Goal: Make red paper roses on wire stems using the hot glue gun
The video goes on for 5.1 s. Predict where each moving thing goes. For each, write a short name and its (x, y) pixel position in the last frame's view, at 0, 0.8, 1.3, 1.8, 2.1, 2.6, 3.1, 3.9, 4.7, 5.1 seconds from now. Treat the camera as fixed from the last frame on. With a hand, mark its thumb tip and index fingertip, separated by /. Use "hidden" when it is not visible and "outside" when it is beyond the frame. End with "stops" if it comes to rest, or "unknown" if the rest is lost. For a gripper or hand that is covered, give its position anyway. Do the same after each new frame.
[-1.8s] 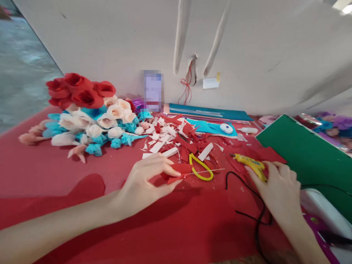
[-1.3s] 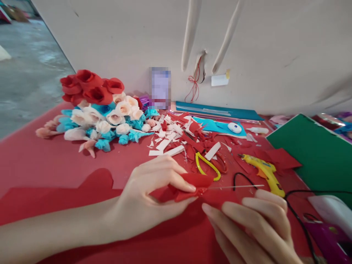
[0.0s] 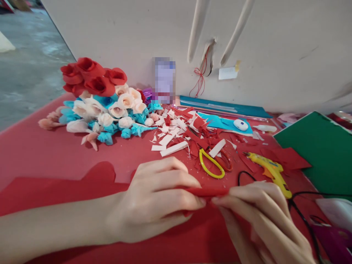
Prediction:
red paper rose on wire stem: (205, 193) (205, 193) (203, 194) (204, 194) (202, 184) (200, 185) (193, 186) (190, 188) stops
left hand: (193, 204)/(199, 207) (193, 195)/(201, 204) (192, 195)/(202, 208) (194, 199)/(203, 206) (198, 194)/(200, 195) (200, 194)/(198, 193) (202, 200)/(208, 190) (202, 199)/(202, 192) (197, 197)/(197, 195) (195, 193)/(197, 191)
right hand: (228, 209)/(219, 203) (219, 195)/(212, 191) (214, 194)/(211, 203) (218, 196)/(212, 199) (217, 195)/(212, 195) (211, 198)/(210, 195) (207, 194)/(205, 197) (208, 194)/(202, 198) (205, 198)/(203, 206) (203, 195)/(201, 198)

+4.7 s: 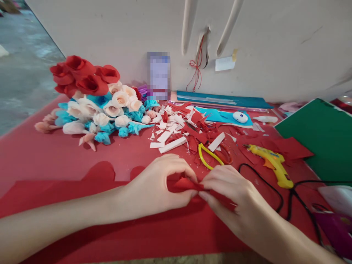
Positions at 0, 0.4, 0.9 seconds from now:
right hand: (203, 192)/(201, 199) (202, 188)/(200, 192) (202, 188)/(202, 195)

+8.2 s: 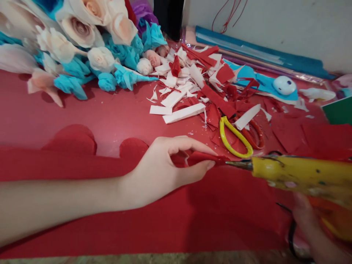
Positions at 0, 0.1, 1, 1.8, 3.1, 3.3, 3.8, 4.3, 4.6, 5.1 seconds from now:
red paper rose on wire stem: (202, 158) (203, 158) (204, 160) (210, 164) hidden hidden (234, 204) (235, 201) hidden hidden
yellow hot glue gun: hidden hidden (303, 163) hidden outside stops
left hand: (211, 164)/(217, 159) (211, 164)/(217, 159) (211, 162)/(212, 160) (221, 173)/(219, 169) unknown

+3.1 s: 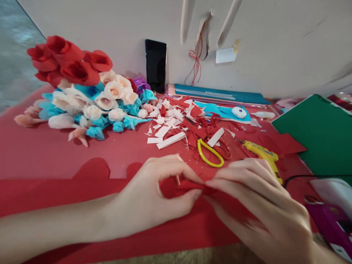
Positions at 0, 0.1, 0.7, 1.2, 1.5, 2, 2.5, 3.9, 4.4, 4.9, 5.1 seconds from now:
red paper rose on wire stem: (191, 186) (191, 186) (188, 181) (188, 180) (190, 180) (190, 180) (193, 180) (184, 153) (169, 128) (161, 121) (140, 102)
left hand: (195, 190)/(200, 189) (195, 191)/(200, 189) (197, 185)/(201, 188) (199, 183)/(200, 188) (196, 184)/(202, 184) (198, 186)/(201, 188) (195, 181)/(203, 180) (194, 163)/(197, 167) (178, 135)/(179, 139) (171, 126)/(173, 128) (156, 106)/(158, 108)
right hand: (214, 191)/(211, 190) (214, 191)/(210, 188) (216, 184)/(211, 188) (215, 190)/(211, 181) (215, 186)/(212, 185) (227, 188)/(216, 196) (224, 155)/(227, 167) (207, 164)/(203, 174) unknown

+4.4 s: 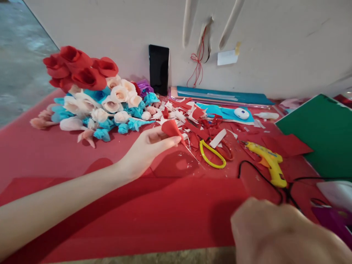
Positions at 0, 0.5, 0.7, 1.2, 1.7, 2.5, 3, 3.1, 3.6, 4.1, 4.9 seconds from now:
red paper rose on wire stem: (172, 130) (164, 124) (145, 106) (153, 111) (155, 112) (156, 115) (160, 121) (164, 124) (185, 156) (185, 159) (200, 182)
red paper petal: hidden hidden hidden hidden hidden (141, 167) (133, 195) (142, 198) (197, 143) (192, 149) (199, 155)
left hand: (180, 137)/(182, 141) (173, 128)/(175, 130) (159, 110)/(162, 111) (165, 117)/(165, 117) (167, 120)/(168, 121) (166, 122)/(168, 122) (171, 127)/(173, 126) (175, 132)/(176, 130) (194, 170)/(197, 161) (194, 170)/(198, 163) (197, 188)/(214, 172)

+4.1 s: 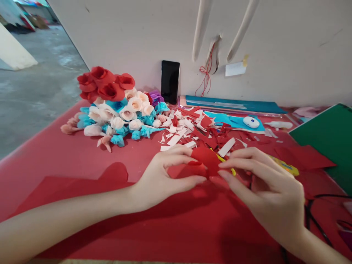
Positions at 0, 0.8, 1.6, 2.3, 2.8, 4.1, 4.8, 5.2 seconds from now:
red paper rose on wire stem: (195, 168) (210, 191) (208, 176) (213, 170) (214, 174) (207, 167) (210, 175) (211, 172)
red paper petal: (206, 161) (211, 165) (215, 166) (216, 156) (218, 164) (218, 161) (224, 169) (223, 165)
left hand: (205, 179)/(208, 172) (208, 198)/(225, 182) (207, 187)/(214, 187) (199, 183)/(211, 160) (199, 180)/(210, 142) (202, 175)/(207, 160) (198, 183)/(218, 160) (196, 175)/(217, 166)
right hand: (223, 172)/(222, 172) (210, 184)/(206, 200) (201, 189)/(199, 180) (203, 186)/(202, 180) (204, 186)/(201, 181) (207, 182)/(207, 194) (217, 185)/(218, 198) (216, 186)/(216, 192)

